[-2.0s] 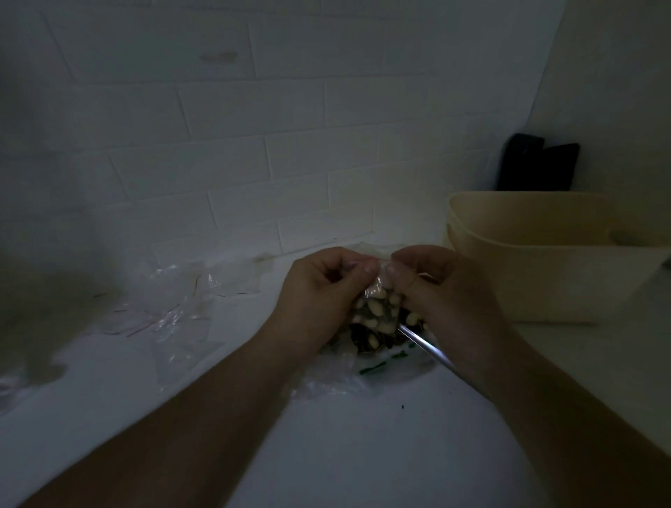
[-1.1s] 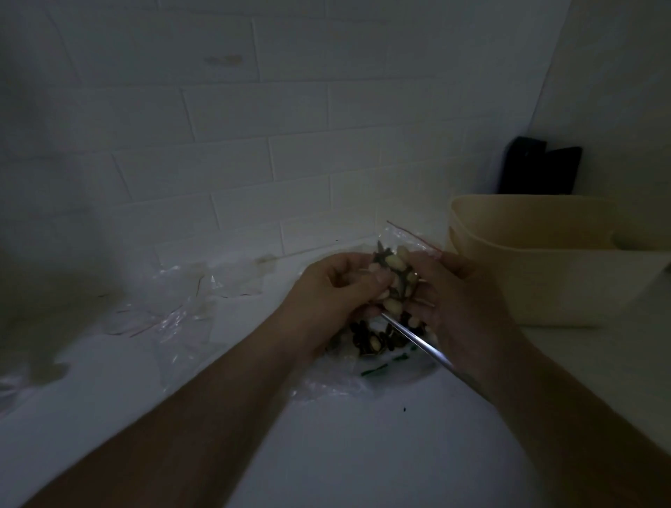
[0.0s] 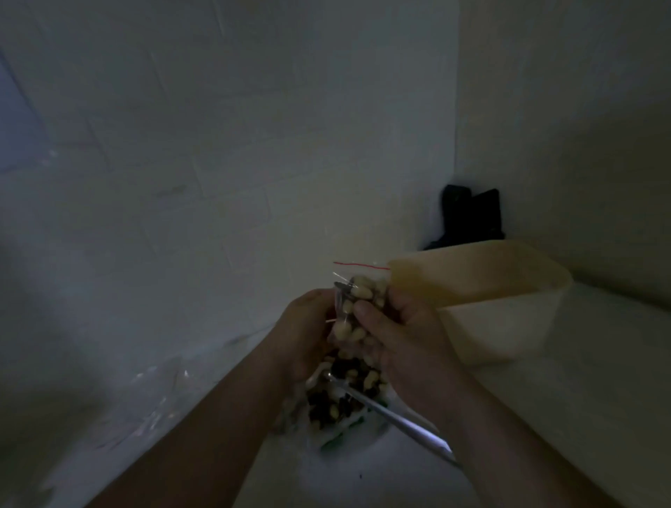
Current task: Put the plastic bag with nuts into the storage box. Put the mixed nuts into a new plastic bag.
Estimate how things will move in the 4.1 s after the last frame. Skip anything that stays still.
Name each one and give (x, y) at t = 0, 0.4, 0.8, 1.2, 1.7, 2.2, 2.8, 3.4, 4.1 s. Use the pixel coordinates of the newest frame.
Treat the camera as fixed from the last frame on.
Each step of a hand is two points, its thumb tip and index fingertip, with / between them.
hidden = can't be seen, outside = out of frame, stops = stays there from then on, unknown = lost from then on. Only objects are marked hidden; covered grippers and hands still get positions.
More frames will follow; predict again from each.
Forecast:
small clear zip bag: (359, 304) (511, 214) (525, 311) (515, 331) (503, 332) hidden hidden hidden hidden
beige plastic storage box: (482, 301) (476, 304) (496, 309) (498, 312) (497, 311) (484, 292) (488, 305) stops
large clear bag of mixed nuts: (341, 400) (341, 400) (341, 400) (341, 400) (341, 400) (341, 400) (334, 375) (311, 369) (321, 361)
left hand: (347, 288)/(360, 304) (395, 287)/(388, 299) (410, 308)/(403, 311) (411, 317)/(405, 318) (413, 316)/(406, 321) (405, 283)/(400, 273) (332, 432)/(317, 416) (267, 393)/(264, 357) (278, 369)/(278, 353)
right hand: (358, 307)/(346, 296) (511, 230)/(521, 202) (533, 304)/(517, 289) (523, 307)/(523, 310) (516, 327)/(511, 332) (426, 311)/(418, 320) (347, 386)/(333, 386) (308, 419)/(324, 353) (356, 347)/(345, 330)

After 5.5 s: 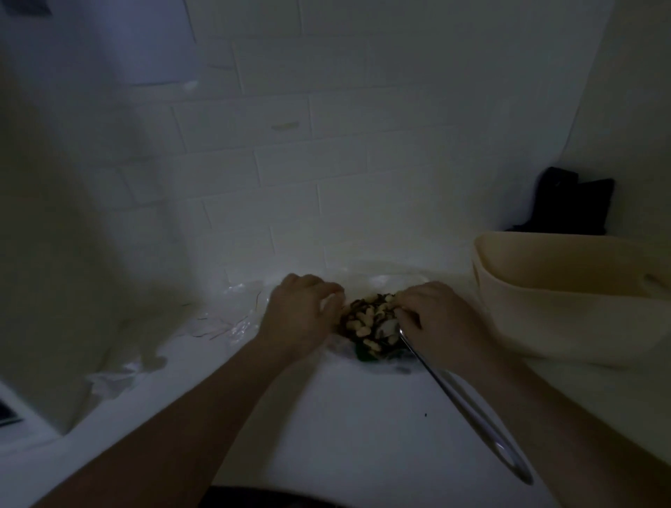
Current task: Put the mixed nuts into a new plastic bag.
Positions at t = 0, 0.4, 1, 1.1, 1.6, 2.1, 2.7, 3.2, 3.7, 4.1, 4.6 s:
large clear bag of mixed nuts: (372, 325) (364, 324) (378, 337) stops
small clear zip bag: hidden (288, 314) (389, 293) (393, 300) (389, 305) (399, 299) (396, 303) (394, 306) (393, 311) (385, 314) (377, 313)
left hand: (339, 295)/(340, 288) (274, 302)/(284, 287) (390, 273)/(383, 248) (393, 279)/(390, 254) (382, 293)/(371, 291) (373, 309)/(371, 266) (396, 315)/(388, 307) (393, 315)/(381, 314) (376, 299)/(374, 312) (407, 344)/(398, 289) (390, 338)/(392, 297)
right hand: (401, 309)/(401, 317) (385, 310)/(379, 307) (400, 289)/(403, 276) (397, 294)/(396, 283) (411, 300)/(411, 282) (412, 303)/(408, 295) (392, 300)/(399, 288) (401, 299)/(397, 291) (396, 305)/(396, 304) (397, 313)/(386, 304) (392, 312)/(392, 305)

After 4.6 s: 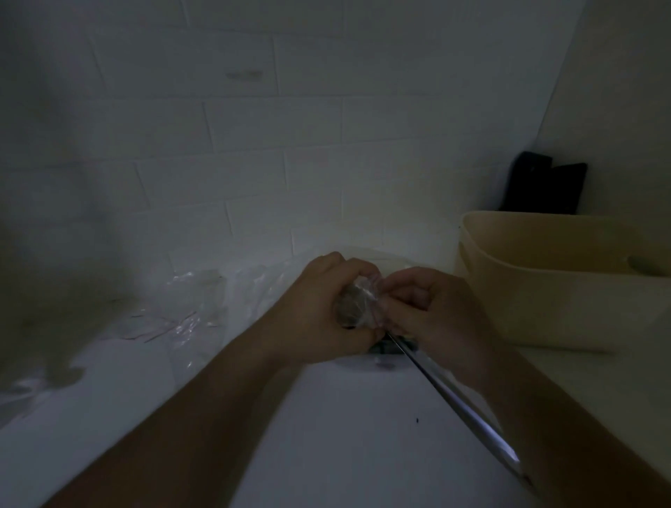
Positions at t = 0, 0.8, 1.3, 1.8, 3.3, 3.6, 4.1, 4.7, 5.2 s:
long metal spoon: (436, 384) (470, 287) (467, 276) (423, 286) (463, 254) (469, 254) (485, 236) (444, 252) (438, 257)
small clear zip bag: (361, 302) (325, 285) (331, 288) (329, 288) (343, 287) (349, 289) (363, 287) (359, 285) (355, 281)
left hand: (376, 330)/(378, 282) (347, 302)/(341, 270) (357, 299)/(348, 273) (351, 300)/(340, 277) (363, 309)/(357, 272) (372, 314)/(367, 274) (395, 302)/(366, 261) (397, 295)/(369, 278) (385, 294)/(363, 282)
right hand: (379, 299)/(380, 290) (428, 273)/(411, 271) (435, 269)/(415, 270) (413, 275)/(397, 268) (444, 245)/(431, 265) (449, 246)/(436, 266) (465, 228)/(447, 246) (421, 247)/(411, 256) (413, 252)/(403, 259)

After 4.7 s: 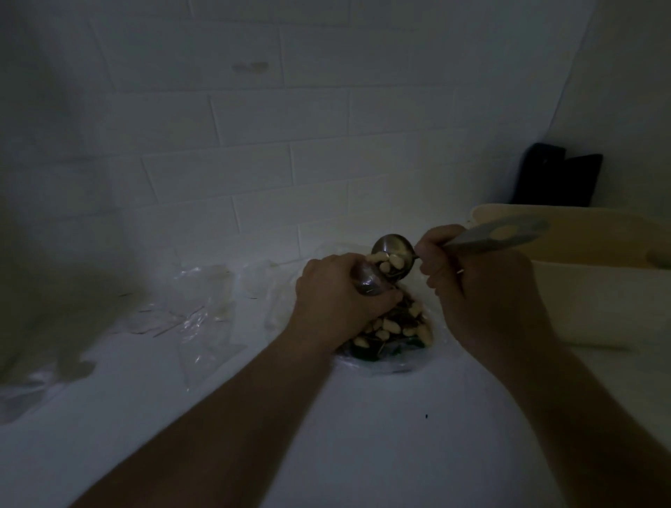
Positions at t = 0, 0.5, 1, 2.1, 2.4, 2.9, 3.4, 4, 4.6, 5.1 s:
long metal spoon: (456, 245) (450, 251) (480, 239) (411, 278) (453, 261) (494, 233) (449, 248) (423, 273) (436, 287) (420, 369)
small clear zip bag: (367, 280) (363, 276) (335, 274) (341, 292) (338, 281) (349, 277) (362, 280) (357, 271) (336, 273) (346, 274)
left hand: (406, 290)/(377, 273) (394, 289)/(371, 277) (351, 245)/(348, 246) (357, 268)/(354, 273) (349, 264)/(340, 245) (373, 291)/(354, 250) (393, 293)/(360, 237) (384, 275)/(344, 230) (332, 246)/(319, 217) (334, 256)/(335, 210)
right hand: (432, 240)/(421, 249) (423, 246)/(412, 253) (458, 232)/(439, 237) (390, 276)/(383, 296) (430, 258)/(415, 280) (470, 228)/(454, 243) (427, 244)/(417, 249) (406, 275)/(400, 256) (415, 276)/(402, 277) (414, 310)/(383, 309)

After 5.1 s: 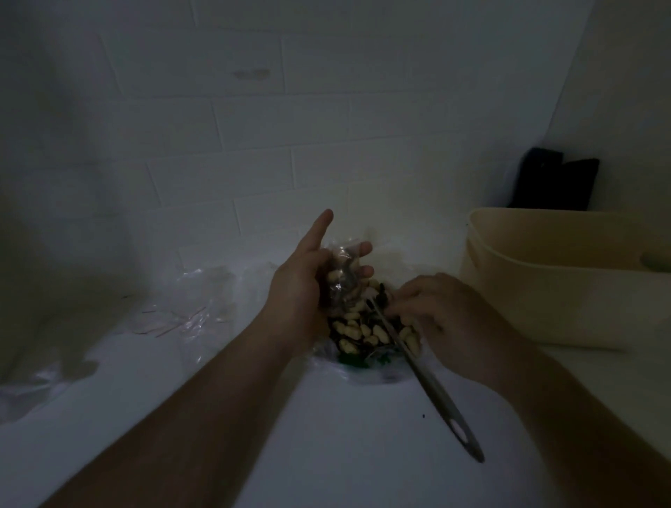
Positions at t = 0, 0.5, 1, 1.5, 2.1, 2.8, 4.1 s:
small clear zip bag: (344, 277) (395, 279) (383, 307) (384, 307) (385, 306) (383, 288) (360, 266)
left hand: (332, 258)/(334, 214) (376, 258)/(368, 224) (377, 289)/(373, 300) (375, 296)/(377, 305) (379, 298)/(378, 305) (386, 291)/(383, 285) (380, 294)/(370, 256)
right hand: (411, 312)/(380, 310) (390, 264)/(385, 250) (385, 291)/(367, 296) (373, 279)/(371, 297) (381, 283)/(372, 286) (395, 271)/(404, 267) (382, 297)/(386, 274)

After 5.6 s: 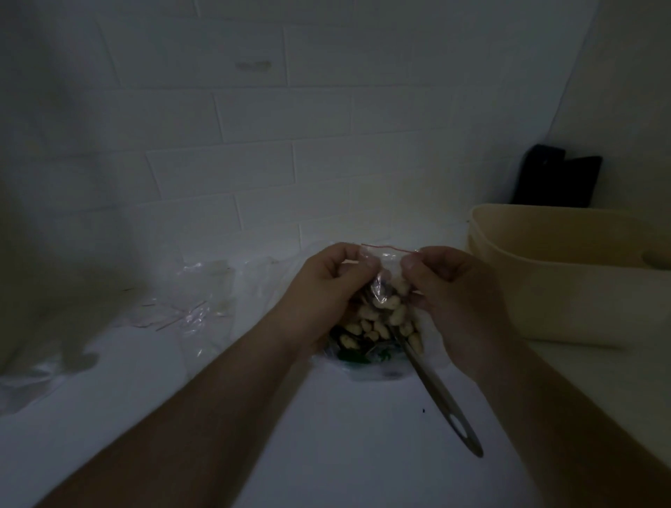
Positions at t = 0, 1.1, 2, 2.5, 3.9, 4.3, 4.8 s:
small clear zip bag: (384, 285) (378, 288) (381, 293) (383, 296) (384, 301) (381, 290) (373, 293)
left hand: (375, 263)/(378, 269) (361, 255)/(369, 265) (367, 260)/(377, 273) (370, 262)/(382, 277) (376, 273)/(380, 276) (365, 258)/(371, 268) (365, 255)/(370, 264)
right hand: (403, 261)/(403, 261) (400, 263)/(400, 268) (396, 267)/(392, 267) (395, 267)/(392, 273) (393, 272)/(390, 277) (401, 262)/(398, 266) (402, 258)/(394, 265)

